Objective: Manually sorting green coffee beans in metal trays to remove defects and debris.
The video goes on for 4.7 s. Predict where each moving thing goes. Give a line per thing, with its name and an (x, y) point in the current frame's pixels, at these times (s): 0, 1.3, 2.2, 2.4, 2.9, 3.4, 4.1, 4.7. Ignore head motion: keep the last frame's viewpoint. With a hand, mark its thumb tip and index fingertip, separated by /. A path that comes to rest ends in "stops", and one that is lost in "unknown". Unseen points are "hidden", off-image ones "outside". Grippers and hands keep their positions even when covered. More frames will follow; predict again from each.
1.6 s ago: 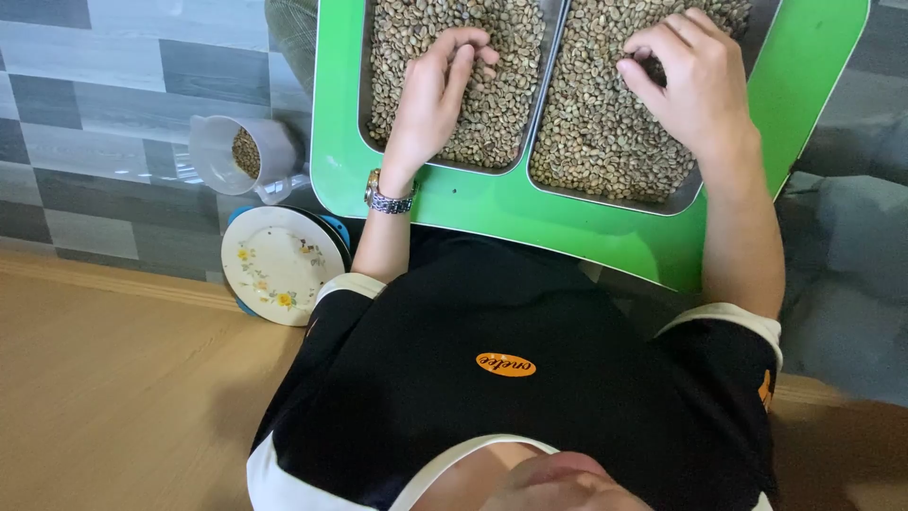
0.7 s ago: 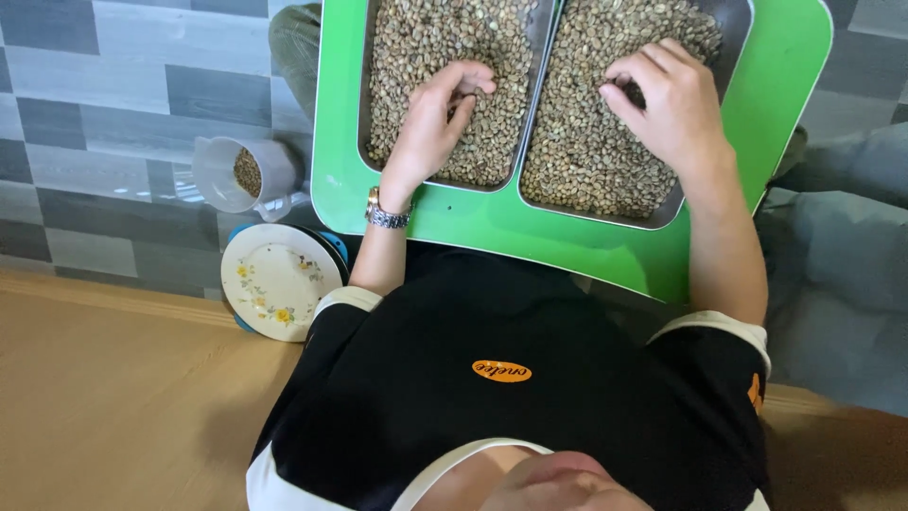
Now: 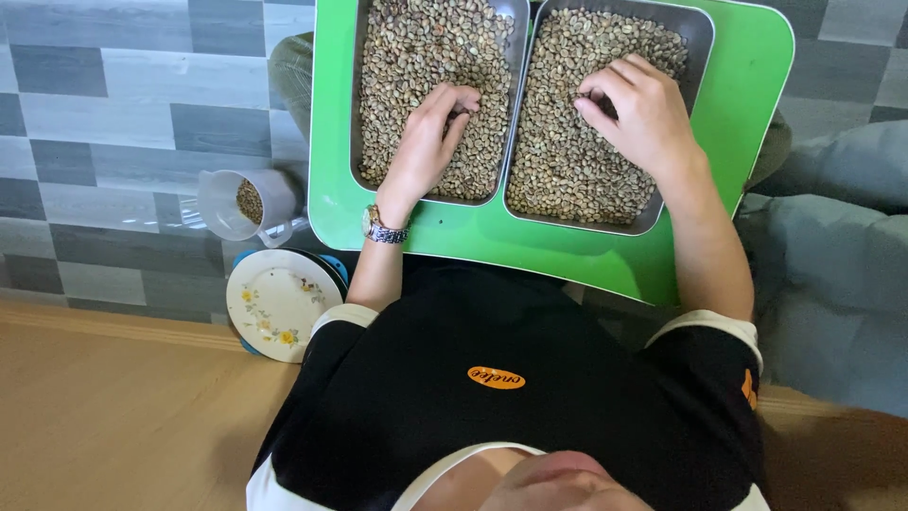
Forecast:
left hand: (469, 119)/(478, 99) (477, 107)/(486, 86) (481, 122)/(488, 97) (481, 122)/(488, 97) (483, 144)/(491, 103) (476, 123)/(484, 107) stops
right hand: (583, 96)/(587, 89) (594, 87)/(599, 83) (593, 97)/(600, 93) (591, 102)/(596, 98) (589, 120)/(595, 112) (578, 113)/(587, 107) (538, 98)/(542, 86) (538, 94)/(543, 90)

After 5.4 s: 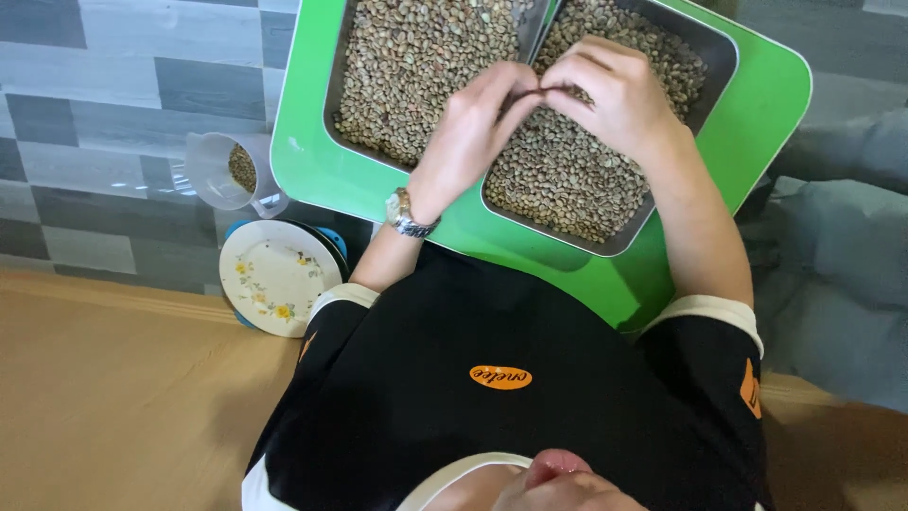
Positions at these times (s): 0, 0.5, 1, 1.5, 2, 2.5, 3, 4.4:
left hand: (538, 100)/(536, 84) (464, 129)/(460, 90) (462, 116)/(465, 95) (463, 113)/(468, 95) (510, 121)/(509, 94) (525, 120)/(529, 80) (486, 117)/(473, 77) (472, 110)/(476, 82)
right hand: (545, 89)/(551, 83) (559, 70)/(560, 68) (559, 72)/(560, 73) (557, 77)/(556, 72) (537, 109)/(533, 94) (538, 103)/(542, 100) (556, 92)/(558, 98) (548, 87)/(557, 91)

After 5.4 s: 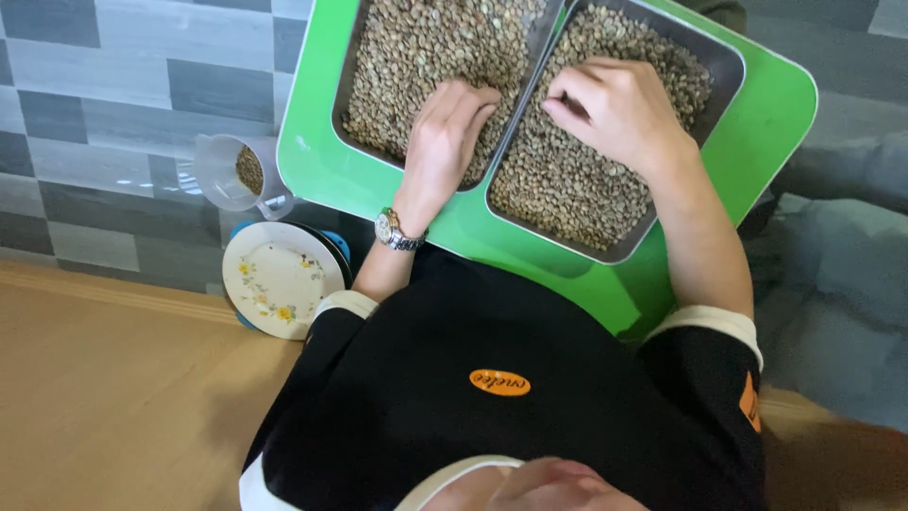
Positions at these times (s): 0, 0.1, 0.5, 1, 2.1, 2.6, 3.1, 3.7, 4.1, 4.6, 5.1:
left hand: (489, 106)/(493, 97) (512, 114)/(511, 104) (549, 135)/(529, 133) (552, 130)/(526, 138) (485, 104)/(463, 40) (486, 116)/(490, 99) (471, 87)/(477, 95) (417, 64)/(446, 47) (418, 74)/(449, 38) stops
right hand: (555, 92)/(564, 96) (552, 97)/(555, 89) (537, 138)/(542, 114) (543, 146)/(554, 135) (554, 87)/(576, 99) (553, 87)/(573, 94) (553, 86)/(571, 93) stops

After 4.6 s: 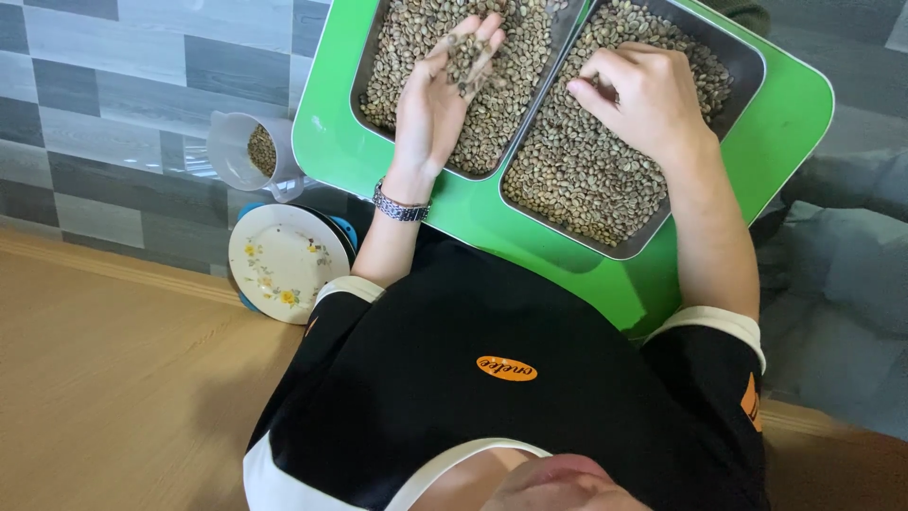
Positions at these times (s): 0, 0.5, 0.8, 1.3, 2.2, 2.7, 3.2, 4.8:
left hand: (443, 60)/(477, 18) (447, 58)/(480, 23) (448, 56)/(483, 17) (470, 71)/(481, 13) (463, 67)/(494, 28) (514, 95)/(532, 79) (604, 180)/(596, 172) (582, 168)/(587, 161)
right hand: (580, 75)/(595, 80) (578, 78)/(594, 78) (578, 77)/(594, 78) (579, 76)/(593, 77) (579, 76)/(592, 77) (577, 80)/(591, 80) (577, 80)/(591, 83) (566, 92)/(584, 88)

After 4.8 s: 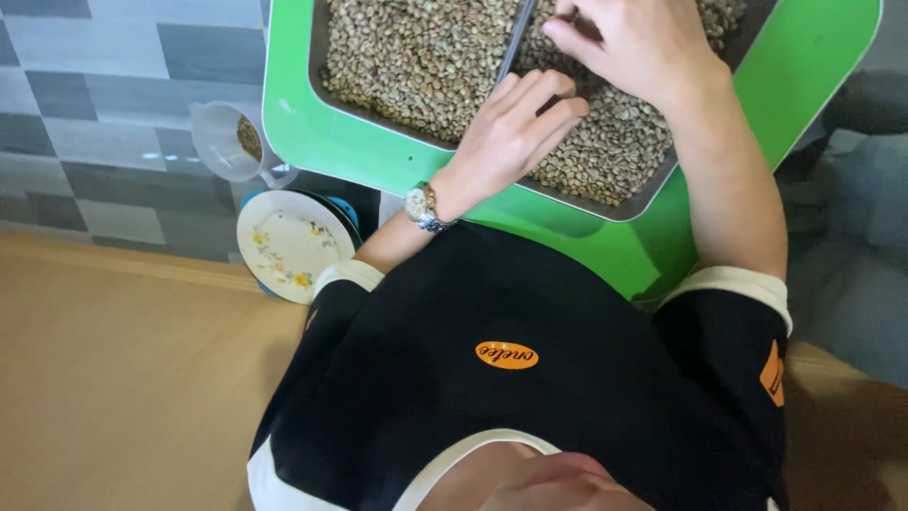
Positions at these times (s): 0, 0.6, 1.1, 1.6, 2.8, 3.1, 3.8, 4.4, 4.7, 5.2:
left hand: (573, 111)/(578, 103) (457, 45)/(447, 12) (472, 23)/(446, 11) (428, 3)/outside (438, 15)/outside outside (440, 15)/(443, 4) (451, 18)/(447, 12) (441, 10)/(444, 12) (432, 9)/(450, 5)
right hand: (553, 22)/(575, 15) (570, 13)/(586, 11) stops

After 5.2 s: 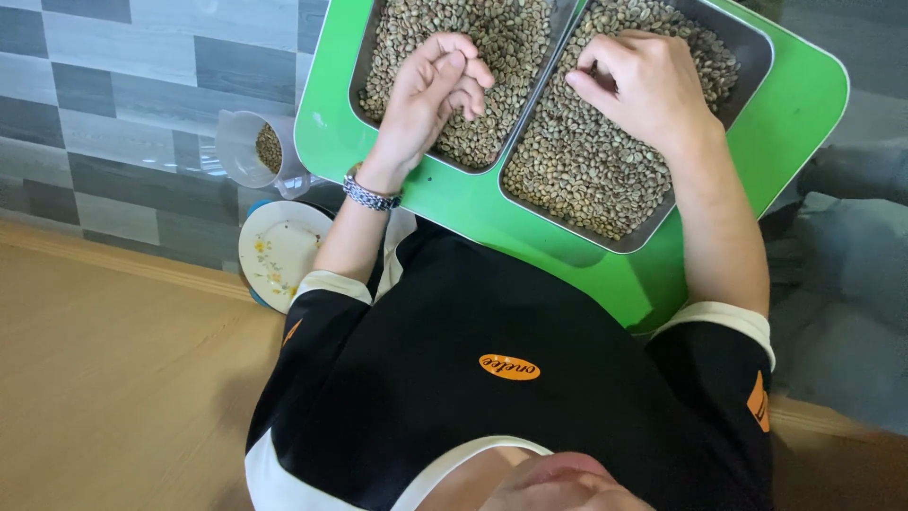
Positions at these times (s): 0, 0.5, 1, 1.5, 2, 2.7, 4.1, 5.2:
left hand: (459, 56)/(475, 54) (463, 76)/(486, 64) (555, 156)/(574, 147) (575, 177)/(601, 162) (444, 53)/outside (462, 73)/(465, 51) (454, 57)/(462, 19) (458, 79)/(480, 44)

